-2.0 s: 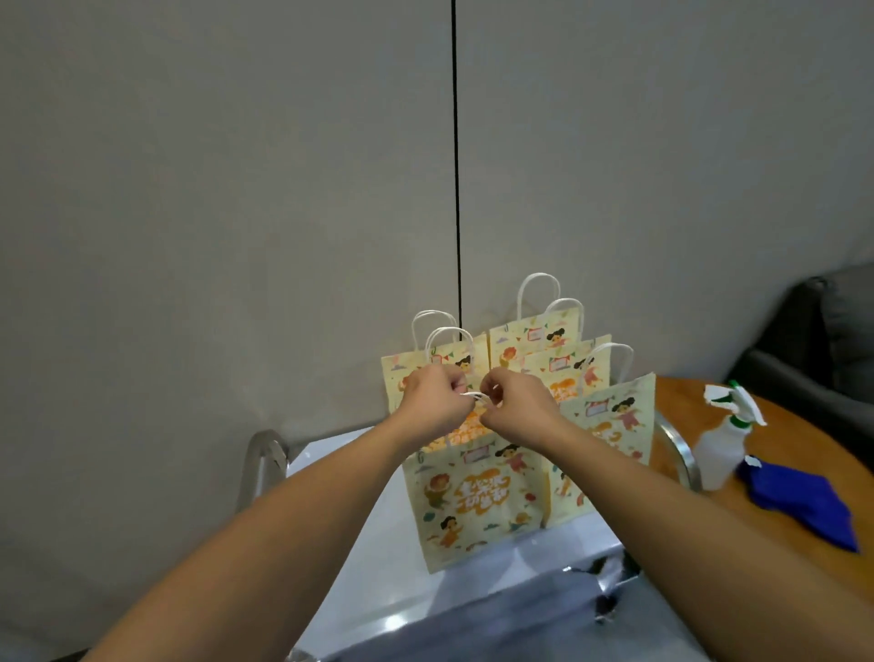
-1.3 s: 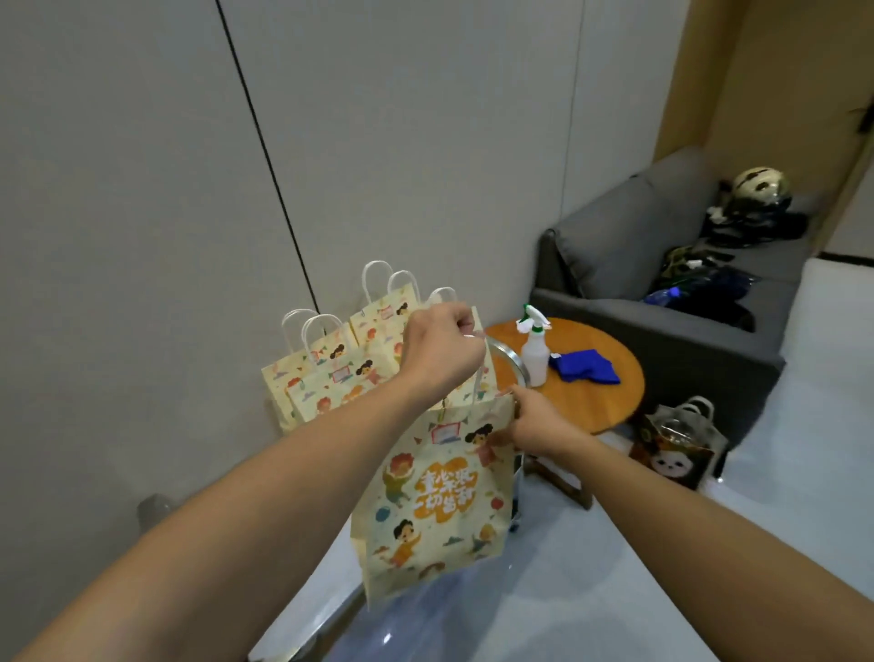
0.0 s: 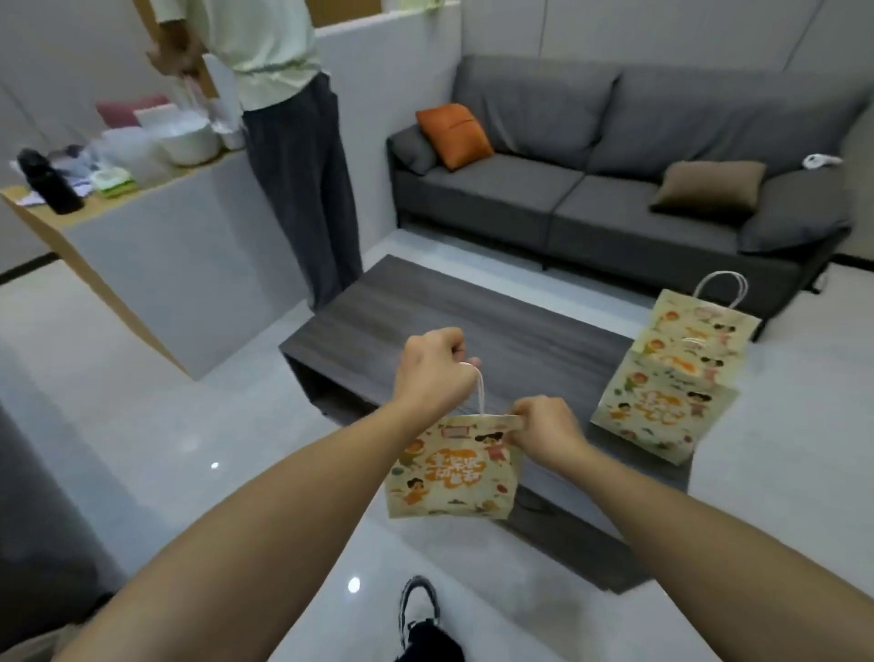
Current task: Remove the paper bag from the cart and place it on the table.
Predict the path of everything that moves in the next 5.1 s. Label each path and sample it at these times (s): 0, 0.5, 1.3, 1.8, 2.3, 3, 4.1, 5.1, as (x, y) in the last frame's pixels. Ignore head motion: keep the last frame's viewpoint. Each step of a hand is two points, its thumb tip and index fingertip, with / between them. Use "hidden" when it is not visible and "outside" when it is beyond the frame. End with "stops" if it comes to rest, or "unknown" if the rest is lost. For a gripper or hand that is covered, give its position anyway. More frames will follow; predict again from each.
yellow cartoon-print paper bag: (453, 467) (504, 339) (567, 306) (560, 366) (659, 419) (686, 415) (655, 380) hidden
left hand: (473, 359)/(450, 366) (546, 264)/(531, 262) (591, 264)/(579, 259) (612, 323)/(601, 314) (678, 382)/(674, 371) (702, 379)/(709, 368) (728, 348)/(724, 342) unknown
right hand: (505, 429)/(507, 437) (555, 346)/(559, 345) (590, 323)/(594, 322) (613, 387)/(607, 390) (689, 436)/(688, 433) (723, 435)/(722, 430) (741, 408)/(757, 403) unknown

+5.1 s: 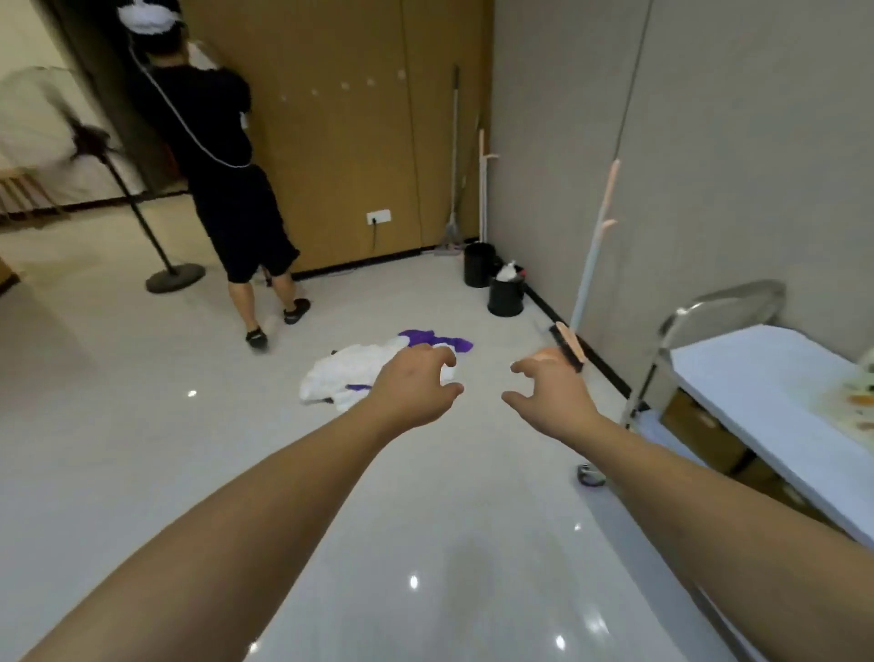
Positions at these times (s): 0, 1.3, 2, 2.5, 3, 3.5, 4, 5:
yellow cartoon-print paper bag: hidden outside outside (863, 324) (812, 470) outside outside outside
left hand: (464, 381)/(454, 358) outside outside outside outside outside outside outside
right hand: (502, 392)/(512, 366) outside outside outside outside outside outside outside

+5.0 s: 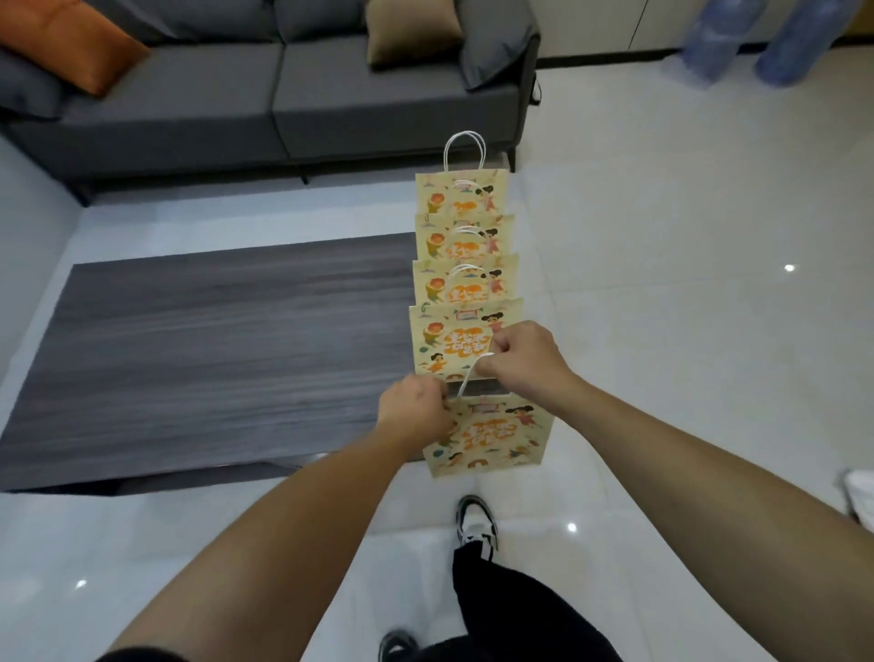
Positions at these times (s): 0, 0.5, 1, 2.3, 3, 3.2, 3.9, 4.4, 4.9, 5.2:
yellow cartoon-print paper bag: (488, 434) (484, 387) (474, 390) hidden hidden hidden hidden hidden hidden hidden
left hand: (440, 405)/(440, 406) (447, 364)/(442, 364) (428, 372)/(432, 363) outside unknown
right hand: (483, 371)/(512, 377) (480, 329)/(504, 336) (476, 335)/(482, 330) outside unknown

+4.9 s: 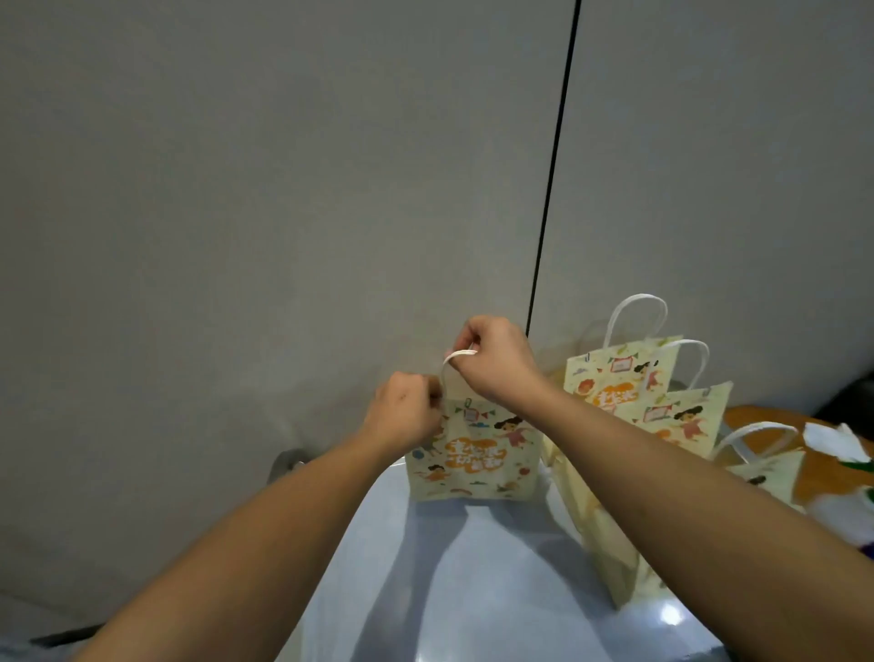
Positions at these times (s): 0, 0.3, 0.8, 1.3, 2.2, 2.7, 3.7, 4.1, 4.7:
yellow cartoon-print paper bag: (474, 452) (474, 514) outside outside hidden hidden hidden hidden hidden
left hand: (432, 407)/(440, 408) (449, 431)/(451, 436) (691, 631)/(684, 634) unknown
right hand: (456, 355)/(459, 357) (481, 400)/(485, 406) (789, 630)/(804, 637) unknown

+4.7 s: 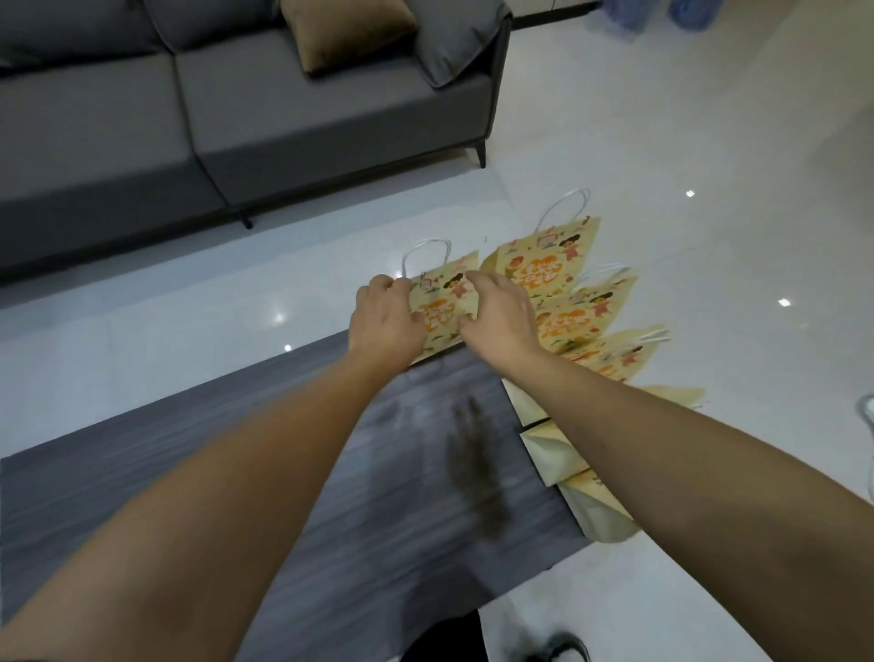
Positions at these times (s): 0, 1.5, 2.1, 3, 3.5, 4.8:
yellow cartoon-print paper bag: (441, 311) hidden hidden hidden hidden (423, 297)

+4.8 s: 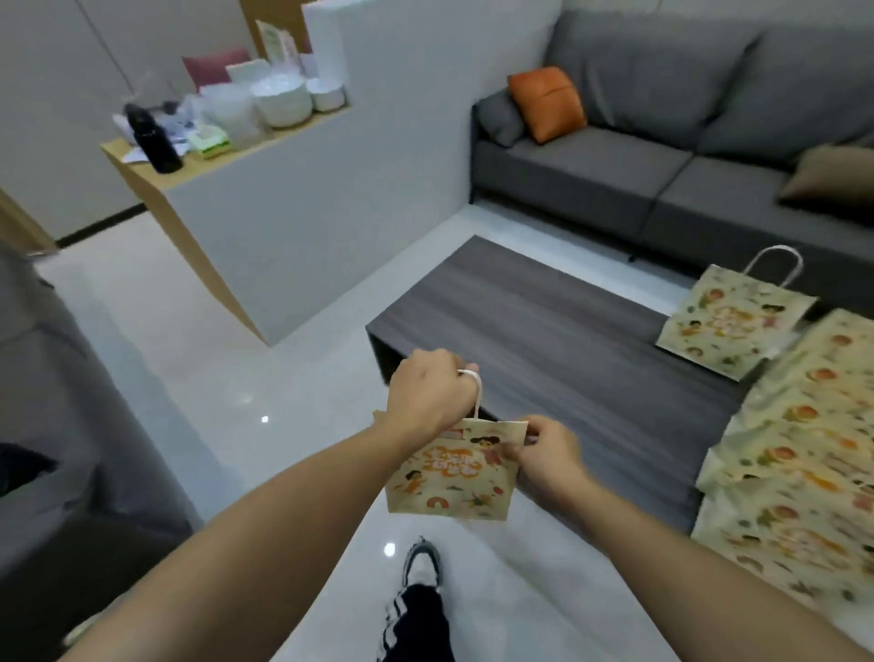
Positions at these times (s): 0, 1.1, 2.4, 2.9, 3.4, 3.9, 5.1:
yellow cartoon-print paper bag: (452, 468) (657, 355) (748, 316) (721, 277) hidden hidden hidden
left hand: (469, 363)/(458, 402) (740, 284)/(718, 299) (777, 285)/(791, 266) (811, 266)/(840, 248) outside unknown
right hand: (491, 451)/(500, 441) (721, 355)/(728, 357) (805, 327)/(829, 325) (821, 320)/outside outside unknown

